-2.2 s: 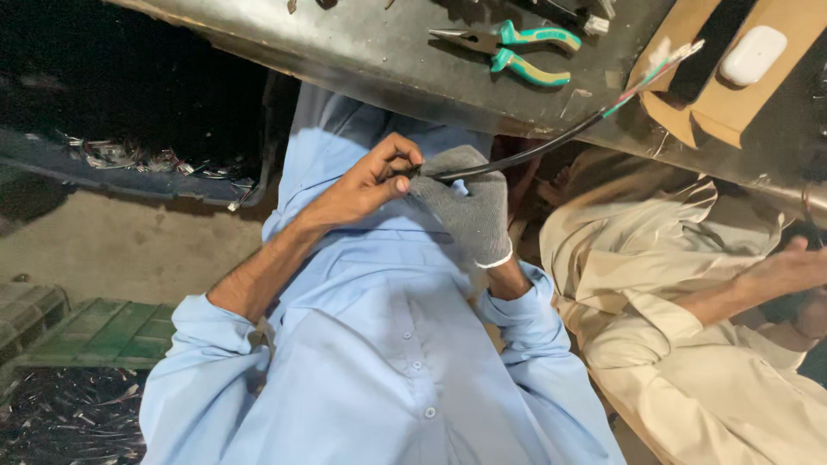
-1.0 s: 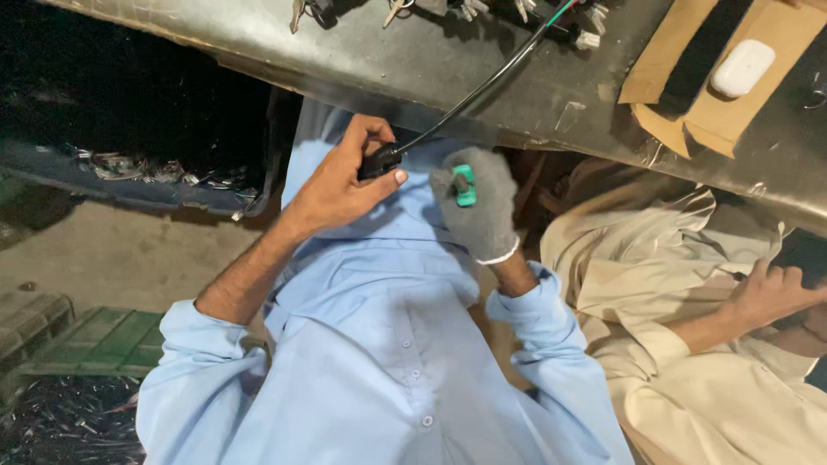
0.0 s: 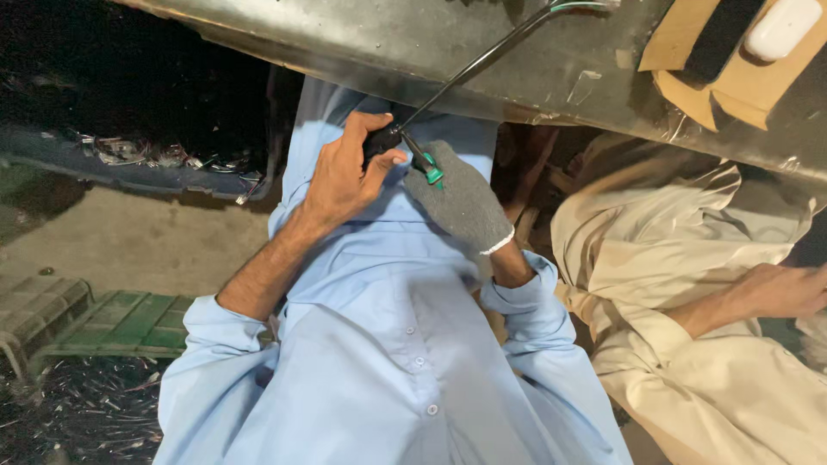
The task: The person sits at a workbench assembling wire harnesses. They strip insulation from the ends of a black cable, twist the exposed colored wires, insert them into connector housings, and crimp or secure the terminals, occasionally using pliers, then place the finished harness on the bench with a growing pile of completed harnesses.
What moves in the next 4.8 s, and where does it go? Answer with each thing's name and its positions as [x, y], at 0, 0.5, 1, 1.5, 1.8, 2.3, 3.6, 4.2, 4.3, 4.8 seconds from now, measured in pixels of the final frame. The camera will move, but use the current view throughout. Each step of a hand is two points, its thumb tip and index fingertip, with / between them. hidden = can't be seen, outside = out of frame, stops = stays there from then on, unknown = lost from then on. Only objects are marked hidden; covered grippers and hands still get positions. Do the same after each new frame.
green-handled needle-nose pliers: [426, 164] [422, 154] [417, 151] [424, 156] [422, 153] [435, 146] [495, 27] stops
black ignition switch wire harness: [457, 80] [459, 79] [459, 79] [472, 97] [468, 74] [474, 65] hidden hidden hidden hidden
black ignition switch wire harness: hidden hidden hidden hidden hidden hidden hidden [418, 141] [409, 145] [361, 117]
right hand: [410, 178]/[426, 158] [402, 165]/[420, 149] [398, 164]/[417, 148] [400, 157]/[411, 135] [404, 162]/[415, 147] [415, 154]/[427, 130] [424, 113]/[441, 76] [435, 160]/[431, 133] [428, 163]/[427, 138] [416, 142]/[415, 118]

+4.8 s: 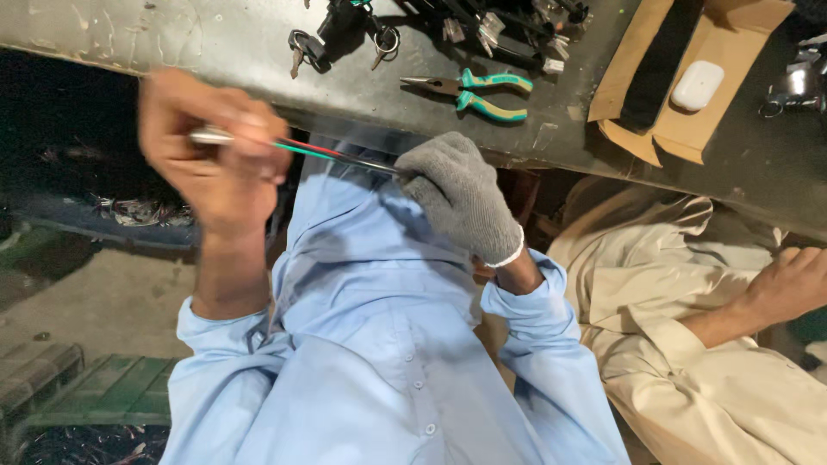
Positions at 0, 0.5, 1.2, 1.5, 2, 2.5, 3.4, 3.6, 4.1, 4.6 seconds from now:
green-handled needle-nose pliers: [468, 93] [468, 93] [468, 93] [468, 93] [460, 142] [413, 192] [418, 193] [415, 202] [414, 203] [405, 193]
black ignition switch wire harness: [362, 164] [476, 151] [476, 144] [471, 142] [443, 119] [446, 133] [445, 140] [428, 131] stops
left hand: [287, 132]/[264, 115] [402, 190]/[403, 174] [410, 200]/[413, 179] [414, 200]/[417, 178] [395, 187]/[380, 148] [392, 207]/[379, 178] [389, 201]/[386, 183] [391, 200]/[372, 171] [394, 198]/[374, 166] [382, 184]/[368, 153]
right hand: [409, 186]/[407, 166] [431, 175]/[427, 161] [419, 193]/[424, 180] [421, 193]/[427, 180] [451, 153]/[466, 135] [401, 197]/[403, 174] [405, 199]/[407, 181] [401, 213]/[414, 195] [396, 212]/[409, 196] [388, 205]/[404, 185]

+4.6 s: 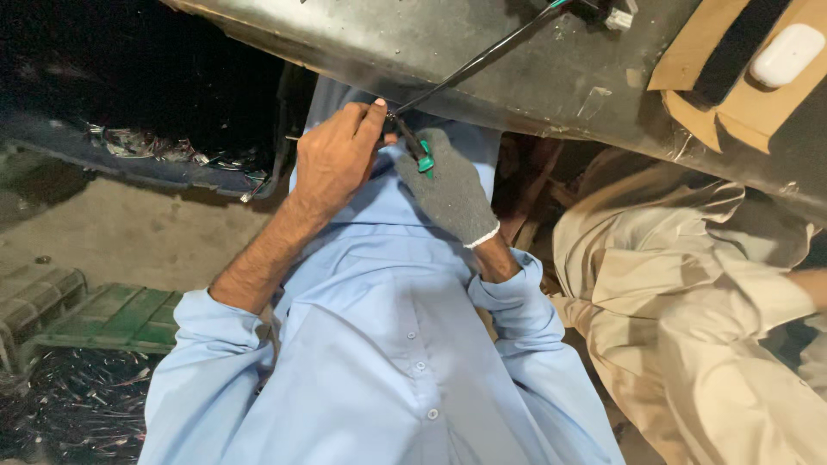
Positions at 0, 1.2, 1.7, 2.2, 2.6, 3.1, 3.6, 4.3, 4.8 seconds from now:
green-handled needle-nose pliers: [420, 152] [486, 105] [505, 62] [514, 44] stops
black ignition switch wire harness: [456, 76] [250, 65] hidden hidden hidden hidden hidden hidden hidden
black ignition switch wire harness: hidden hidden outside [329, 43] [428, 125] [419, 145] [501, 96] [543, 166] [556, 152]
left hand: [395, 139]/[382, 103] [238, 96]/[209, 82] [64, 17]/[4, 11] outside [364, 144]/[365, 112] [391, 146]/[359, 122] [419, 179]/[415, 130] [416, 157]/[419, 141] [420, 165]/[426, 142]
right hand: [400, 163]/[418, 142] [469, 109]/[481, 77] [466, 72]/[512, 27] [504, 52]/[568, 4] [491, 127]/[493, 107] [442, 173]/[447, 130] [459, 129]/[449, 125] [438, 160]/[443, 139] [427, 170]/[442, 154]

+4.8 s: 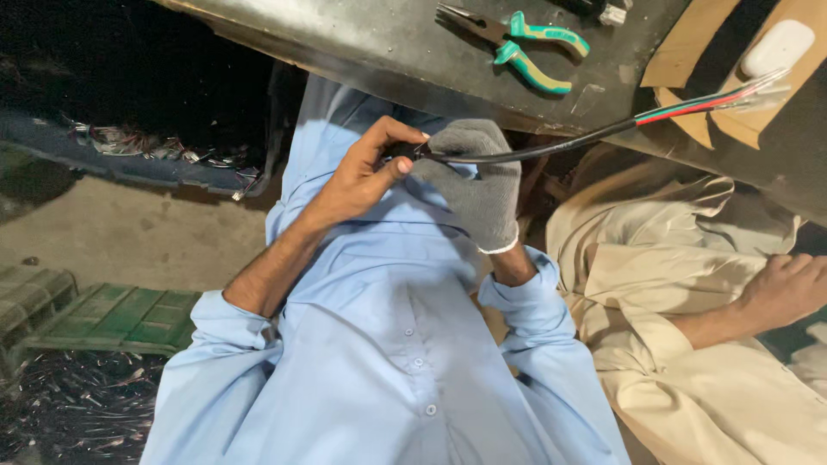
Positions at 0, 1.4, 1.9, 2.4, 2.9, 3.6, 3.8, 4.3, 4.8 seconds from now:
green-handled needle-nose pliers: [512, 41] [416, 145] [426, 159] [421, 156] [412, 142] [435, 147] [426, 144] [482, 40] [482, 48]
black ignition switch wire harness: [549, 147] [467, 85] [472, 83] [475, 83] [472, 71] [479, 66] [476, 59] hidden hidden
left hand: [414, 162]/[420, 139] [390, 155]/[383, 130] [404, 153]/[384, 115] [401, 144]/[392, 107] [392, 121]/[389, 92] [419, 149]/[399, 108] [424, 138]/[400, 96] [234, 73]/[141, 32] outside
right hand: [422, 168]/[436, 151] [402, 151]/[399, 135] [407, 170]/[421, 152] [403, 166]/[419, 150] [397, 157]/[418, 141] [416, 161]/[431, 139] [402, 151]/[417, 126] [450, 38]/[487, 6] [452, 47]/outside

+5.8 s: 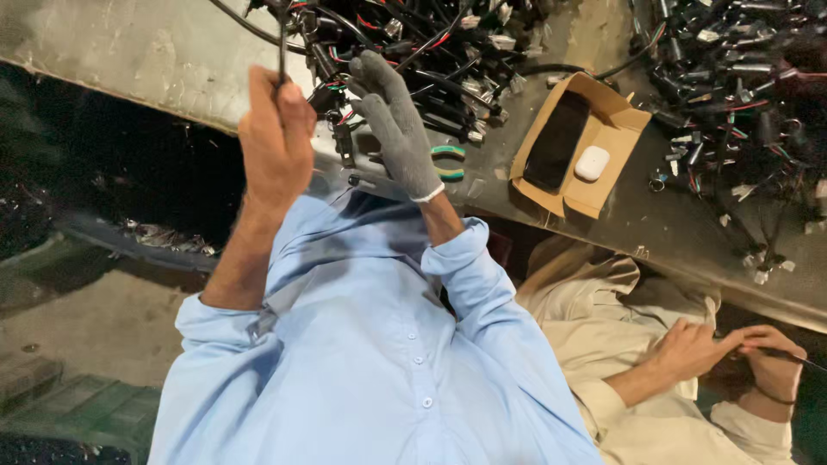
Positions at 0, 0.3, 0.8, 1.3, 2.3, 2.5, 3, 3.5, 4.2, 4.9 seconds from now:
green-handled needle-nose pliers: [432, 160] [432, 160] [432, 160] [432, 160] [432, 160] [432, 160] [432, 160] [432, 160] [390, 230] [392, 239]
black ignition switch wire harness: [282, 54] [412, 122] [439, 158] [366, 222] [460, 195] [460, 195] [439, 180] [442, 168] [434, 188] [424, 180]
left hand: [296, 86]/[294, 95] [378, 196]/[370, 183] [392, 237]/[390, 213] [316, 180]/[296, 176] [387, 233]/[372, 205] [385, 231]/[381, 205] [389, 230]/[392, 209] [381, 215]/[386, 196] [371, 240]/[367, 222] [377, 229]/[362, 206]
right hand: [355, 93]/[352, 43] [395, 140]/[380, 139] [421, 187]/[402, 197] [377, 235]/[382, 231] [396, 219]/[390, 202] [383, 220]/[385, 200] [394, 223]/[403, 213] [403, 211]/[418, 185] [384, 237]/[384, 215] [379, 246]/[393, 240]

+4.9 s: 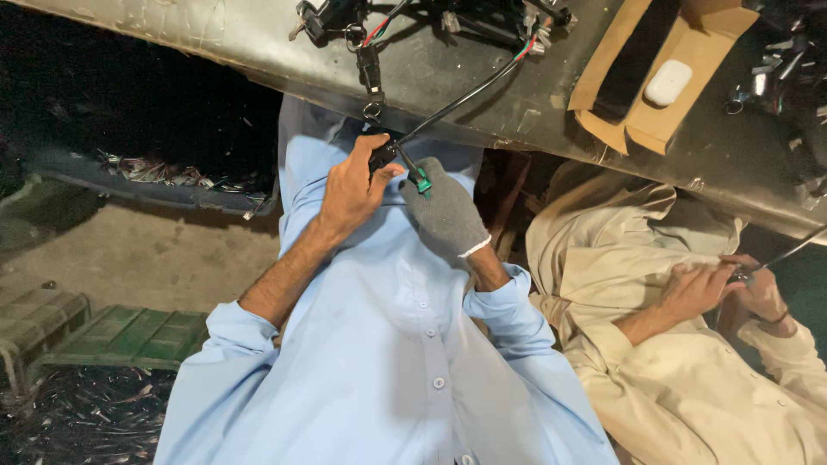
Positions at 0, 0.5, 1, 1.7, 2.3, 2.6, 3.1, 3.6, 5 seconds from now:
green-handled needle-nose pliers: [419, 177] [412, 174] [408, 170] [422, 165] [466, 75] [472, 76] stops
black ignition switch wire harness: [454, 105] [455, 106] [453, 110] [460, 109] [238, 122] hidden hidden hidden hidden
black ignition switch wire harness: [386, 22] [386, 22] [386, 22] [386, 22] [386, 22] outside [470, 90] [412, 160] [470, 154]
left hand: [401, 167]/[381, 138] [397, 166]/[383, 134] [390, 153]/[381, 122] [405, 160]/[392, 128] [267, 84]/[193, 65] [397, 29]/[385, 24] [385, 115]/[393, 102] [375, 144]/[359, 130] [378, 147]/[393, 142]
right hand: [405, 187]/[418, 178] [399, 186]/[415, 174] [394, 183]/[410, 168] [401, 171]/[415, 149] [441, 91]/[471, 56] [459, 83]/[491, 55] [476, 107]/[437, 125] [429, 173]/[426, 159] [432, 162]/[426, 148]

